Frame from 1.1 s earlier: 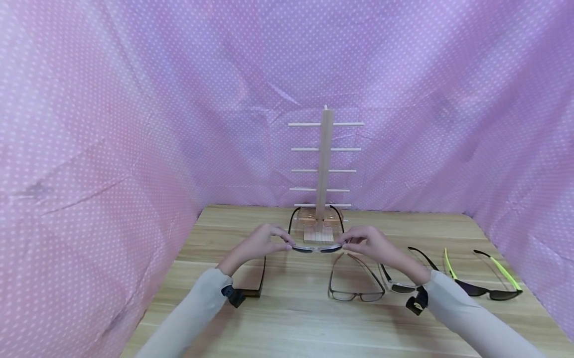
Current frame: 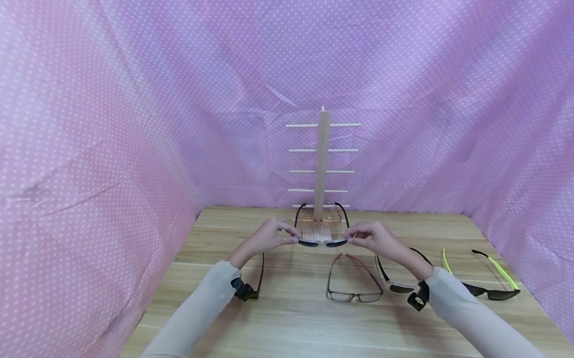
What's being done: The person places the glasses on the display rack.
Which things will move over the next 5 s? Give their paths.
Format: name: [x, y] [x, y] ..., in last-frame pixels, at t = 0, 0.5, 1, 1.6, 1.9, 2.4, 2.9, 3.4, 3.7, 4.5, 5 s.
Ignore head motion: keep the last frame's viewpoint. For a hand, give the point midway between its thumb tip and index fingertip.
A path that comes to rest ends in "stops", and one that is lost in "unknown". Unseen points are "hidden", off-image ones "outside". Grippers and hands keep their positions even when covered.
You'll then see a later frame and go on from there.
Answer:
clear-framed sunglasses with blue lenses: [322, 243] [322, 238] [321, 231] [321, 226] [320, 223] [319, 220] [319, 218] [320, 216] [320, 215] [319, 212] [318, 209]
left hand: [298, 242] [298, 234] [298, 229] [298, 224] [298, 220] [298, 217] [298, 214] [299, 212] [299, 211] [297, 207] [297, 205]
right hand: [346, 240] [345, 235] [344, 228] [344, 223] [342, 220] [341, 217] [340, 215] [341, 212] [341, 210] [339, 207] [338, 206]

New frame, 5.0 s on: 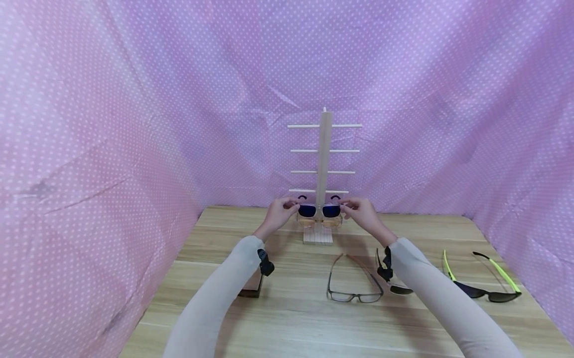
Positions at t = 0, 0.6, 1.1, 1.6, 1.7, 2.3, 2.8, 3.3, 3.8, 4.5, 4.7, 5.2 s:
left hand: [298, 205] [299, 204] [299, 205] [298, 204] [298, 204] [301, 209] [315, 217] [341, 236] [365, 254] [386, 274] [389, 279] [392, 284]
right hand: [340, 206] [340, 205] [340, 206] [343, 206] [344, 206] [352, 210] [361, 219] [375, 228] [401, 238] [427, 257] [431, 264] [438, 276]

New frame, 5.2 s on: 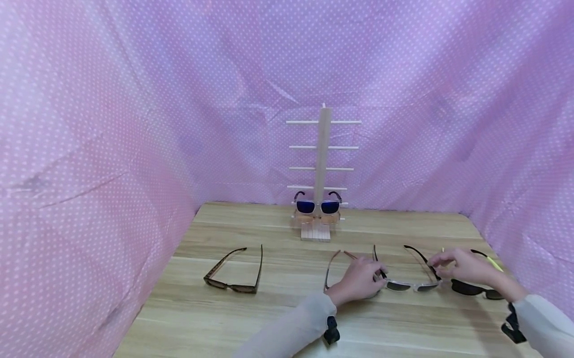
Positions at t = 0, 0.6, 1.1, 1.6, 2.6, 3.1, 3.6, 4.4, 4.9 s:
clear-framed sunglasses with blue lenses: [413, 286] [414, 287] [414, 287] [413, 285] [400, 263] [384, 257] [366, 255] [346, 251] [342, 247]
left hand: [389, 281] [390, 282] [390, 282] [390, 283] [377, 261] [359, 254] [340, 251] [319, 246] [314, 243]
right hand: [434, 273] [439, 279] [438, 278] [437, 278] [423, 257] [407, 250] [391, 248] [375, 246] [372, 245]

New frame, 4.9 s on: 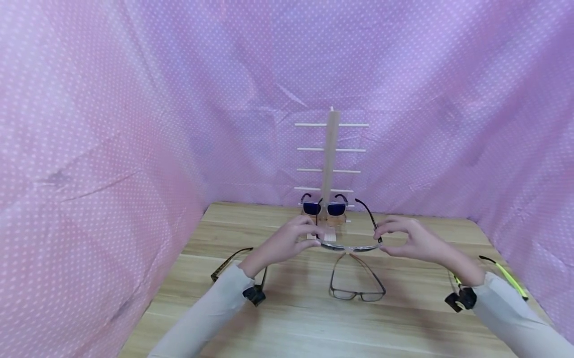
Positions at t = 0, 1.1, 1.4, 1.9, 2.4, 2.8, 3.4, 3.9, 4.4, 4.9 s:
clear-framed sunglasses with blue lenses: [349, 248] [329, 221] [328, 215] [326, 205] [325, 200] [324, 197] stops
left hand: [321, 243] [303, 215] [303, 208] [302, 200] [301, 195] [301, 192] stops
right hand: [378, 246] [356, 221] [354, 215] [351, 204] [348, 197] [347, 194] stops

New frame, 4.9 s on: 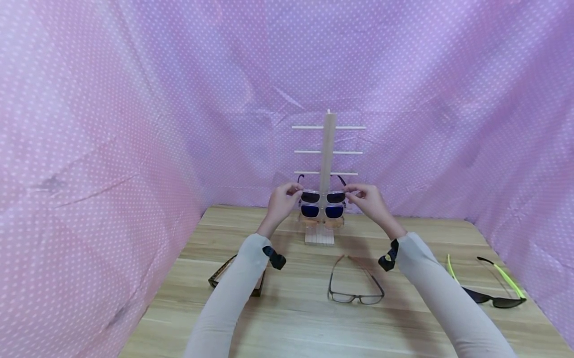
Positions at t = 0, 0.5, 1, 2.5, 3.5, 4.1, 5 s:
left hand: [300, 191] [300, 191] [301, 191] [301, 188] [306, 193] [339, 217] [382, 247]
right hand: [345, 193] [345, 193] [344, 194] [344, 191] [355, 197] [383, 209] [443, 237]

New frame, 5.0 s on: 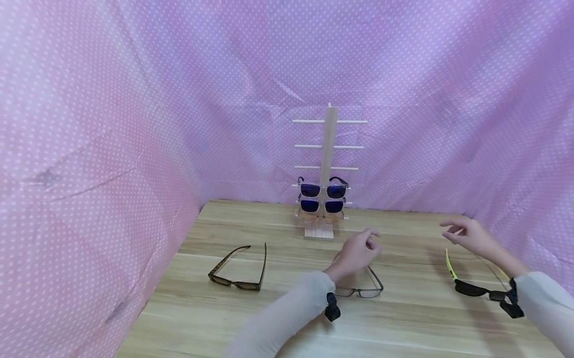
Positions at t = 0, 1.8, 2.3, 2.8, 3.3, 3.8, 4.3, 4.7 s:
black sunglasses with neon yellow arms: [489, 291] hidden hidden [454, 282] [438, 280] [436, 277] [426, 268] [415, 259]
left hand: [382, 243] [414, 273] [420, 278] [422, 280] [419, 280] [417, 277] [407, 268] [394, 258]

